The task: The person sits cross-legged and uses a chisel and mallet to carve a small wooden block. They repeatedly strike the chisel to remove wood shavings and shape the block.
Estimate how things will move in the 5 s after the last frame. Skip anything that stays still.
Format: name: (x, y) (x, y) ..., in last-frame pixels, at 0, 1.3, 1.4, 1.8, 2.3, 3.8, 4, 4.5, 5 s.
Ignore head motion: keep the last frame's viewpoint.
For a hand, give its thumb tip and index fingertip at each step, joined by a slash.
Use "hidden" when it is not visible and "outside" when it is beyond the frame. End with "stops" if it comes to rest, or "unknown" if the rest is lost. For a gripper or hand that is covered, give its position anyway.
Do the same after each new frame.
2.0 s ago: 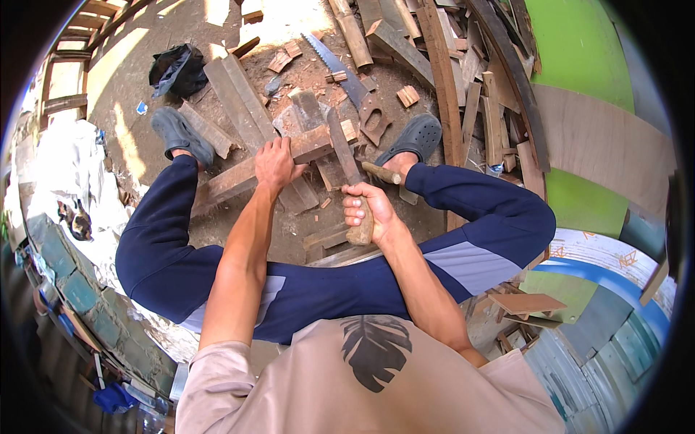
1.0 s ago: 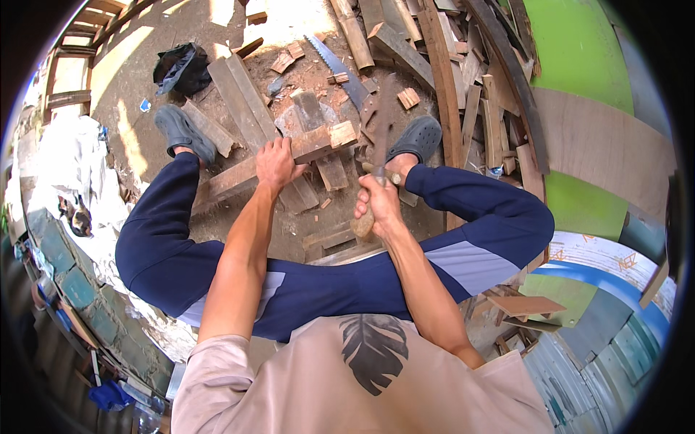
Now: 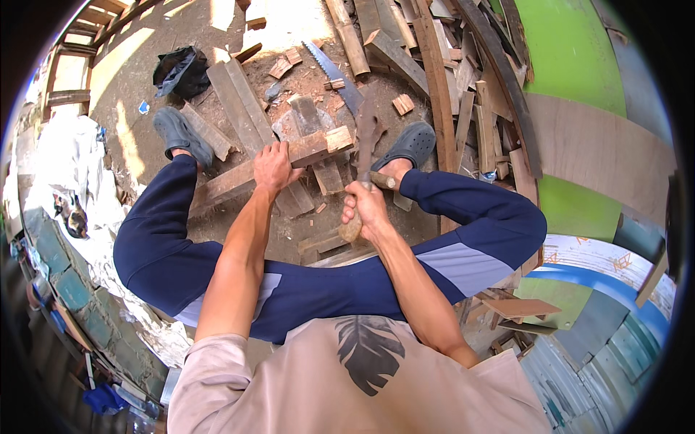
machete with wooden handle: (365, 163) (356, 136) (338, 162) (342, 164) (355, 154) (334, 149) (338, 128) (335, 143) (399, 131)
left hand: (298, 169)/(284, 149) (298, 169)/(285, 148) (299, 170)/(286, 148) (299, 173)/(287, 148) (304, 170)/(286, 143) (310, 155)/(284, 131) (308, 154)/(282, 131) (308, 154)/(283, 132) (321, 147)/(292, 121)
right hand: (342, 191)/(346, 194) (346, 179)/(351, 176) (340, 187)/(345, 187) (341, 190)/(348, 186) (350, 190)/(358, 187) (338, 182)/(343, 178) (337, 171)/(342, 166) (336, 181)/(344, 174) (378, 165)/(385, 171)

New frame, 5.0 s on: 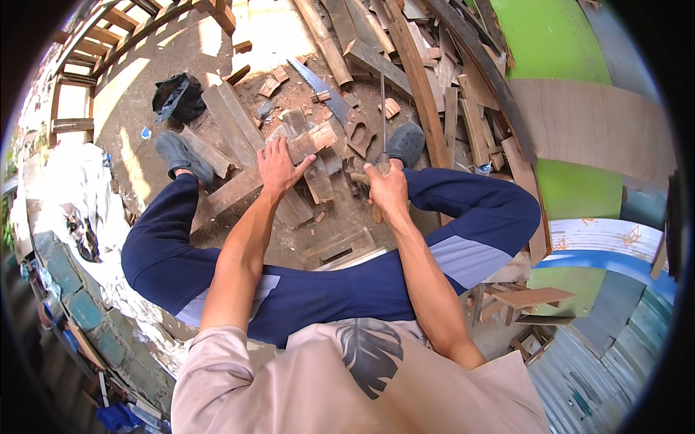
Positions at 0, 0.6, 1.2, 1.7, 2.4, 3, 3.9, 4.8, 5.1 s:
long wooden beam with notched ends: (256, 177) (261, 173) (258, 176) (275, 158) (297, 155) (396, 111) (130, 211) (146, 181) (151, 177)
machete with wooden handle: (383, 132) (393, 143) (366, 133) (408, 72) (437, 85) (627, 124) (330, 108) (316, 155) (315, 153)
left hand: (313, 157)/(284, 135) (332, 153)/(326, 142) (236, 168)/(245, 183) (255, 153)/(260, 161) (298, 147)/(304, 145) (456, 107)/(454, 100) (107, 222)/(116, 191) (156, 174)/(157, 148) (148, 179)/(155, 154)
right hand: (366, 167)/(375, 172) (381, 177)/(384, 185) (360, 172)/(365, 179) (391, 113)/(400, 115) (416, 96)/(417, 97) (605, 99)/(599, 97) (313, 138)/(318, 133) (320, 181)/(329, 172) (317, 179)/(325, 171)

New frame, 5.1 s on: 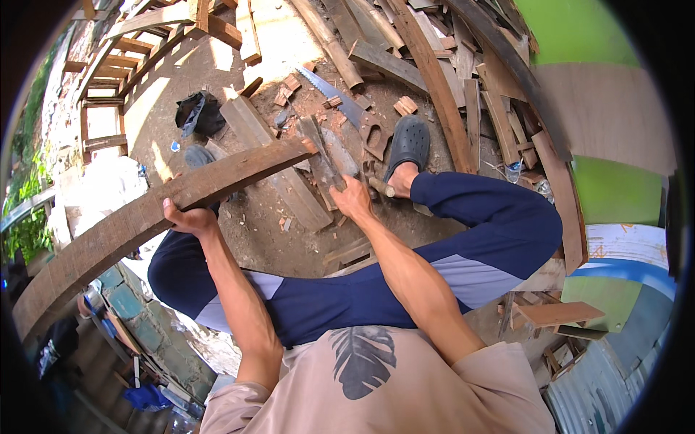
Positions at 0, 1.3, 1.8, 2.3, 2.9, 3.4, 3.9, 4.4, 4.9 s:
long wooden beam with notched ends: (168, 197) (171, 191) (168, 185) (162, 180) (162, 178) (162, 176) (162, 169) (160, 171) (159, 176)
machete with wooden handle: (328, 161) (311, 137) (314, 127) (322, 161) (312, 132) (311, 120) (328, 158) (319, 164) (308, 132)
left hand: (165, 201)/(171, 177) (159, 193)/(168, 168) (161, 187)/(170, 161) (163, 178)/(173, 153) (164, 174)/(175, 151) stops
right hand: (331, 186)/(340, 177) (321, 178)/(331, 168) (322, 174)/(331, 166) (327, 182)/(335, 176) (323, 172)/(330, 170) (317, 170)/(323, 166) (321, 181)/(328, 179) (325, 185)/(330, 184) (317, 173)/(322, 170)

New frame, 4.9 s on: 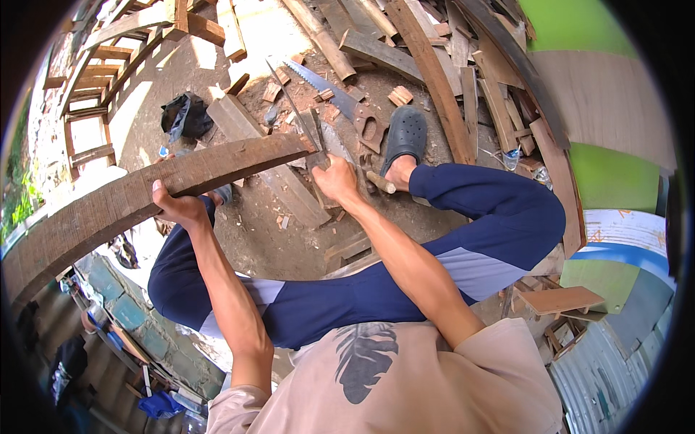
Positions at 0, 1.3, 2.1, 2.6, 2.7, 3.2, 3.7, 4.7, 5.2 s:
long wooden beam with notched ends: (152, 187) (167, 205) (167, 213) (167, 207) (168, 205) (165, 205) (170, 212) (173, 211) (176, 216)
machete with wooden handle: (305, 127) (324, 157) (315, 140) (329, 142) (325, 137) (324, 158) (327, 158) (327, 165) (324, 159)
left hand: (155, 182)/(163, 157) (173, 203)/(175, 175) (168, 218)/(171, 186) (172, 209)/(171, 180) (172, 208)/(171, 179) (169, 203)/(168, 180) (181, 212)/(176, 185) (180, 213)/(174, 190) (187, 219)/(178, 188)
right hand: (317, 169)/(321, 166) (347, 187)/(352, 184) (330, 182)/(340, 172) (331, 177)/(336, 179) (332, 178)/(339, 175) (338, 190)/(345, 186) (339, 192)/(347, 184) (336, 194)/(343, 189) (337, 193)/(343, 191)

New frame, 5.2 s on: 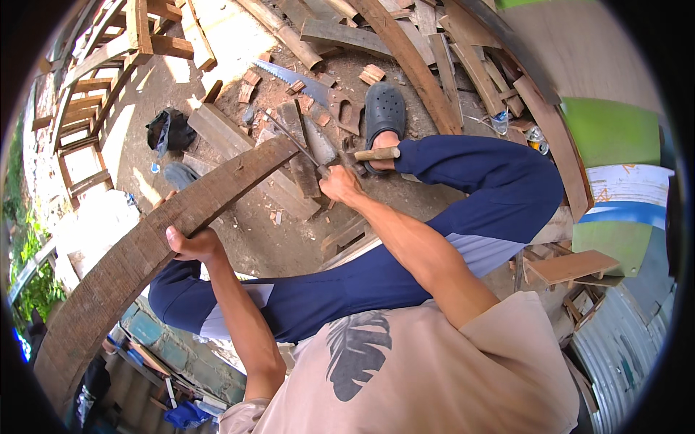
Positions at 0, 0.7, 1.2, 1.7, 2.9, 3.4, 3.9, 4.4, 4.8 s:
long wooden beam with notched ends: (161, 226) (165, 222) (163, 217) (161, 217) (157, 206) (154, 217) stops
machete with wooden handle: (304, 151) (304, 129) (304, 151) (307, 147) (312, 144) (303, 118) (301, 125) (298, 134) (293, 140)
left hand: (169, 226)/(161, 200) (166, 231)/(153, 214) (162, 227)/(153, 203) (162, 224)/(156, 203) (160, 217)/(156, 191) (155, 216)/(154, 191) (156, 216)/(153, 190) (160, 217)/(154, 195) (158, 219)/(154, 196)
right hand: (322, 182)/(329, 179) (321, 171)/(328, 164) (319, 180)/(327, 176) (323, 175)/(330, 170) (322, 176)/(327, 170) (322, 162)/(328, 155) (322, 164)/(327, 157) (318, 174)/(325, 170) (316, 173)/(323, 162)

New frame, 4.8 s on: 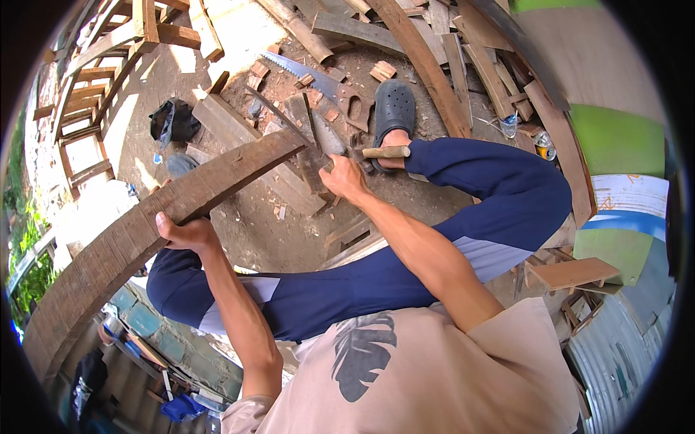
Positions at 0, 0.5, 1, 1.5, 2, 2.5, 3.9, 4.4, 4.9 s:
long wooden beam with notched ends: (155, 213) (158, 211) (157, 212) (158, 214) (157, 215) (147, 221) (227, 208) (233, 202) (219, 226)
machete with wooden handle: (300, 135) (305, 117) (303, 114) (307, 120) (310, 145) (346, 112) (315, 75) (344, 80) (336, 73)
left hand: (160, 213)/(156, 189) (158, 213)/(155, 187) (163, 210)/(156, 187) (168, 215)/(162, 187) (167, 213)/(161, 187) (141, 219)/(149, 195) (192, 218)/(208, 204) (204, 211)/(217, 212) (280, 196)/(251, 160)
right hand: (322, 169)/(330, 158) (319, 159)/(326, 156) (318, 161)/(321, 151) (320, 164)/(328, 157) (330, 173)/(335, 170) (336, 137)/(341, 144) (314, 149)/(320, 140) (325, 141)/(332, 129) (324, 156)/(323, 137)

